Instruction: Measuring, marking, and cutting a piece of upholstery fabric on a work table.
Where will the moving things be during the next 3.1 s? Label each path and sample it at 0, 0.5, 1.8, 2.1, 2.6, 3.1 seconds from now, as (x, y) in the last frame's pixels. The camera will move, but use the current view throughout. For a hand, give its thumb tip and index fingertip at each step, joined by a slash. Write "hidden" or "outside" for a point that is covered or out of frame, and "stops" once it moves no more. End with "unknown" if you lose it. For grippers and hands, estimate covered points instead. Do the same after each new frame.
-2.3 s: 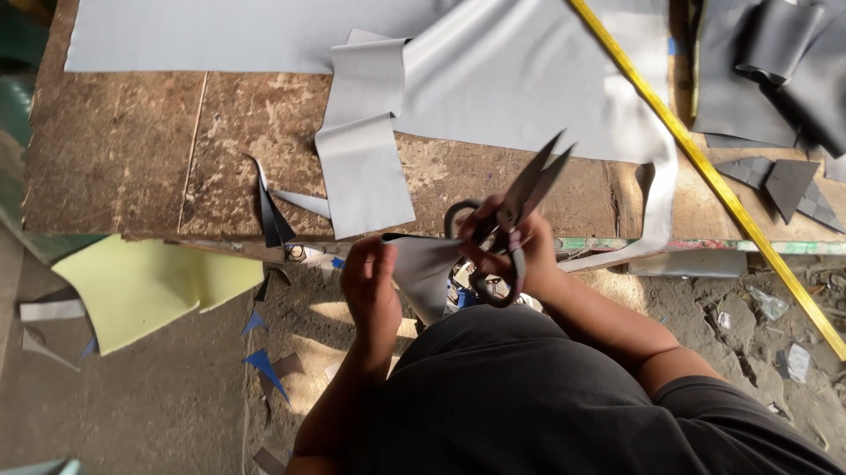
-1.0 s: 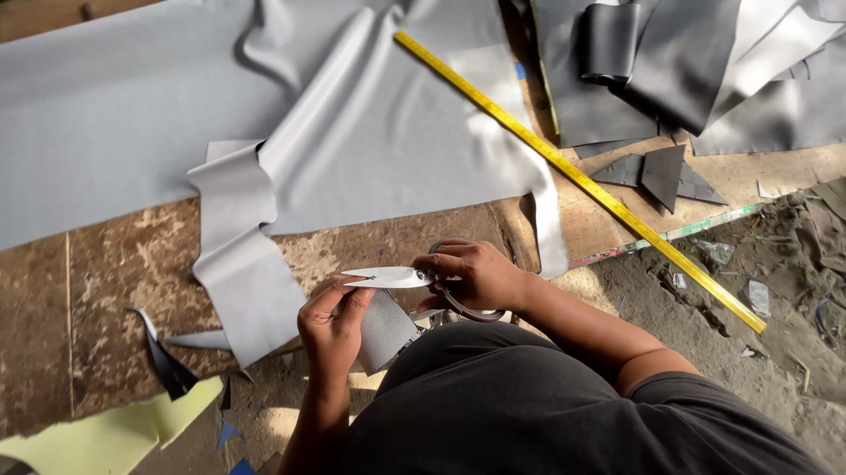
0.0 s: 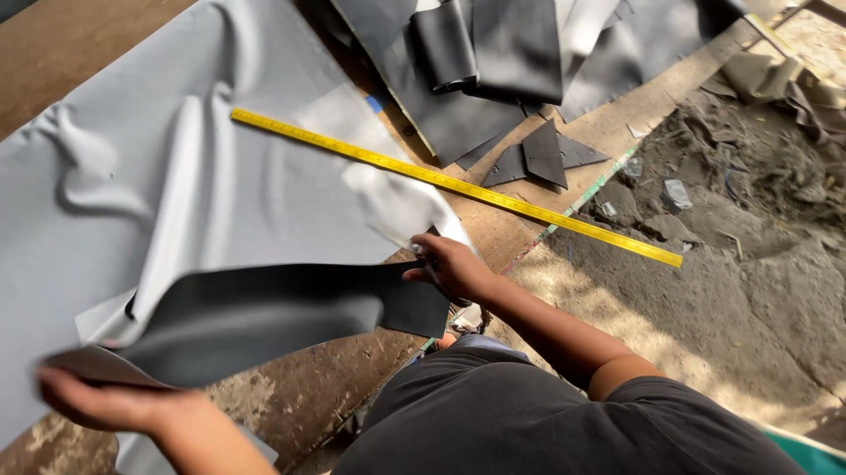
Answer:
large scissors: (426, 259) (390, 275) (386, 269) (410, 236) (391, 247) (380, 264)
long yellow ruler: (456, 186) (456, 186) (456, 186) (456, 186) (456, 186) (486, 181)
black fabric strip with gray backing: (258, 317) (259, 377) (279, 364) (243, 410) (186, 443) (196, 434)
left hand: (57, 375)/(61, 358) (159, 402)/(92, 420) (232, 376)/(224, 373) outside/(95, 467) (315, 357)/(280, 334) (337, 345)/(313, 330)
right hand: (407, 279)/(412, 243) (376, 294)/(383, 266) (372, 277)/(369, 256) (399, 248)/(398, 228) (389, 262)/(381, 239) (471, 197)/(476, 194)

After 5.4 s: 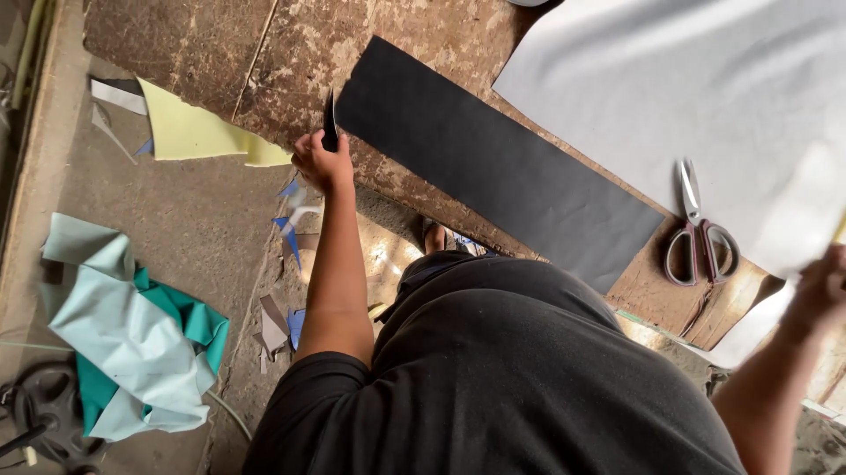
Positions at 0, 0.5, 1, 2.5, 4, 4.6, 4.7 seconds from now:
long yellow ruler: (838, 235) (604, 238) (570, 219) (592, 238) (586, 237) (477, 170) (474, 168)
marking pen: hidden (612, 244) (606, 245) (624, 259) (617, 130) (377, 64) (374, 65)
curled black fabric scrap: (329, 124) (323, 146) hidden hidden hidden hidden hidden
left hand: (341, 135)/(325, 131) (306, 103)/(285, 98) (321, 127)/(314, 113) (405, 114)/(369, 88) (409, 122)/(364, 91) stops
right hand: (817, 233)/(798, 260) (596, 242)/(626, 259) (590, 252)/(620, 254) (606, 259)/(624, 254) (611, 162)/(612, 145) (373, 70)/(357, 64) (371, 70)/(355, 67)

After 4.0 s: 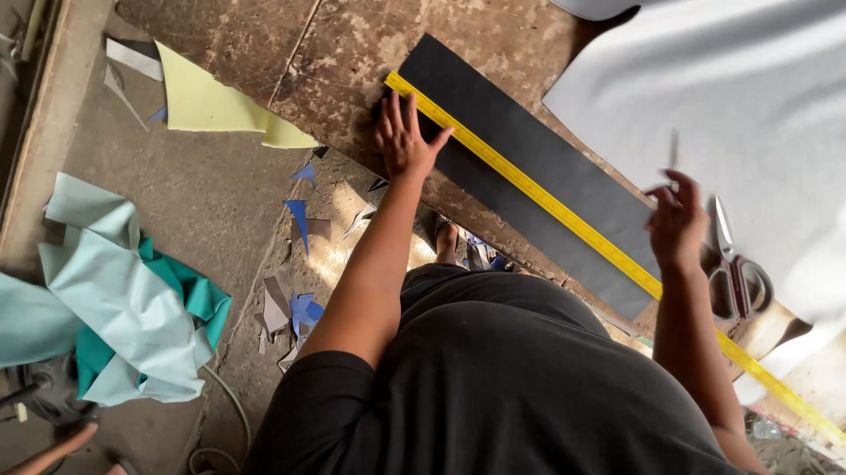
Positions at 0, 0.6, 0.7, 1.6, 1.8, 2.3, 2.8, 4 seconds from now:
long yellow ruler: (621, 261) (522, 187) (519, 184) (590, 229) (603, 234) (610, 153) (771, 208) (783, 243)
black fabric strip with gray backing: (535, 172) (535, 172) (535, 172) (535, 172) (535, 172) (498, 137) (485, 74) (615, 190)
marking pen: (674, 161) (432, 67) (429, 67) (656, 255) (643, 243) (673, 210) hidden hidden
left hand: (453, 128)/(410, 91) (452, 130)/(408, 93) (452, 130)/(408, 93) (448, 117)/(412, 88) (411, 106)/(385, 88) outside (543, 110)/(524, 55) (557, 220)/(552, 197)
right hand: (663, 192)/(667, 176) (428, 73)/(411, 65) (425, 72)/(408, 67) (646, 269)/(640, 259) (614, 265)/(630, 249) (620, 231)/(649, 224) (707, 246)/(713, 256) outside

